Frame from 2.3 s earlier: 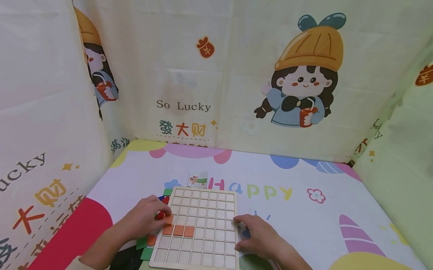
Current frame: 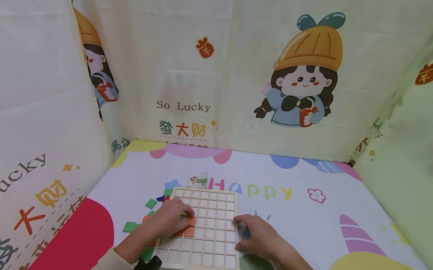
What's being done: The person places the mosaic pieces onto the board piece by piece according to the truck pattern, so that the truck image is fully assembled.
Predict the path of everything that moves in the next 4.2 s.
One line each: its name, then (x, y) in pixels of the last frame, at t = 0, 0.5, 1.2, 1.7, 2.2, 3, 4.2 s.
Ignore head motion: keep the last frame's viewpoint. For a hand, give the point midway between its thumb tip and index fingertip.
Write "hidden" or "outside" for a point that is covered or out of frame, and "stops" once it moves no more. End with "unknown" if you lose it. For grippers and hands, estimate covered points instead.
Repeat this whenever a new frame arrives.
orange square tile: (146, 219) (146, 219) (146, 219) hidden hidden (145, 220) (146, 228)
left hand: (191, 224) (191, 223) (189, 219) (178, 215) (161, 218) (151, 229) (148, 233)

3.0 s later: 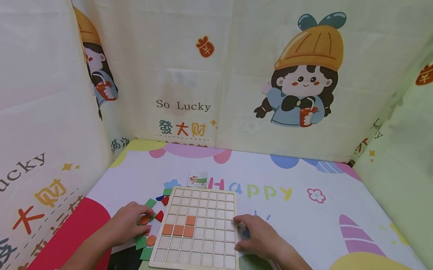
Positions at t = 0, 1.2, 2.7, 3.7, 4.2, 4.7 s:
orange square tile: (144, 220) (146, 228) (154, 225) (183, 209) (192, 210) (194, 211)
left hand: (151, 228) (147, 232) (152, 232) (182, 213) (191, 213) (194, 215)

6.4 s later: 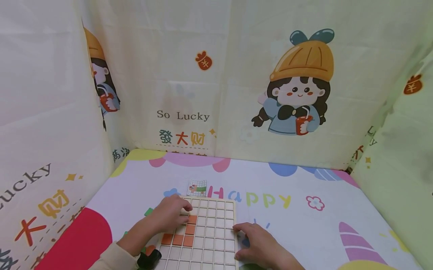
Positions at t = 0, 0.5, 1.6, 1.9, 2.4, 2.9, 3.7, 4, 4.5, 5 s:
red quarter-circle tile: (160, 224) (160, 224) (160, 224) (160, 224) (158, 226) (158, 225) (167, 218) (172, 215) (179, 216) (182, 216)
left hand: (189, 219) (177, 218) (159, 229) (159, 231) (157, 233) (155, 232) (167, 225) (172, 223) (180, 223) (181, 222)

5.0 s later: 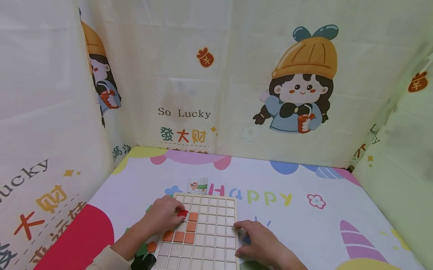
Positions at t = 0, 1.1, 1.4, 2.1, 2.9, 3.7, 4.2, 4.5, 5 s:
left hand: (182, 220) (184, 221) (185, 221) (184, 220) (167, 213) (166, 211) (163, 214) (161, 217) (160, 218)

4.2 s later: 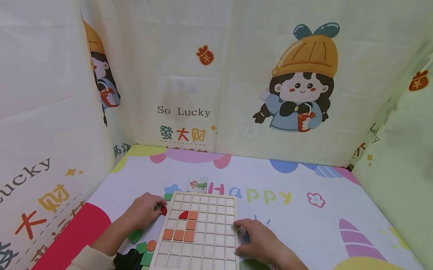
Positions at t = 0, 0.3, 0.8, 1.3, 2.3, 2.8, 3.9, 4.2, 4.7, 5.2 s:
red quarter-circle tile: (164, 211) (162, 212) (161, 212) (162, 212) (163, 210) (163, 208) (171, 215) (173, 216) (173, 220) (172, 222)
left hand: (163, 213) (160, 216) (160, 217) (160, 217) (162, 216) (164, 212) (173, 222) (174, 224) (174, 227) (173, 228)

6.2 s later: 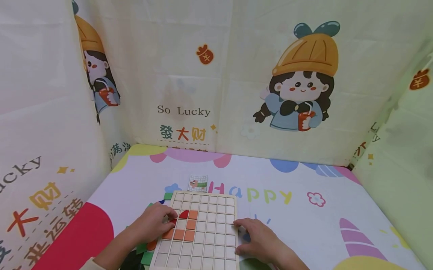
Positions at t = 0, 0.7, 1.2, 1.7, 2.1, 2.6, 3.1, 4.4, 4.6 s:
small dark blue tile: (162, 202) (162, 202) (160, 203) (162, 210) stops
left hand: (175, 226) (161, 209) (161, 208) (162, 215) stops

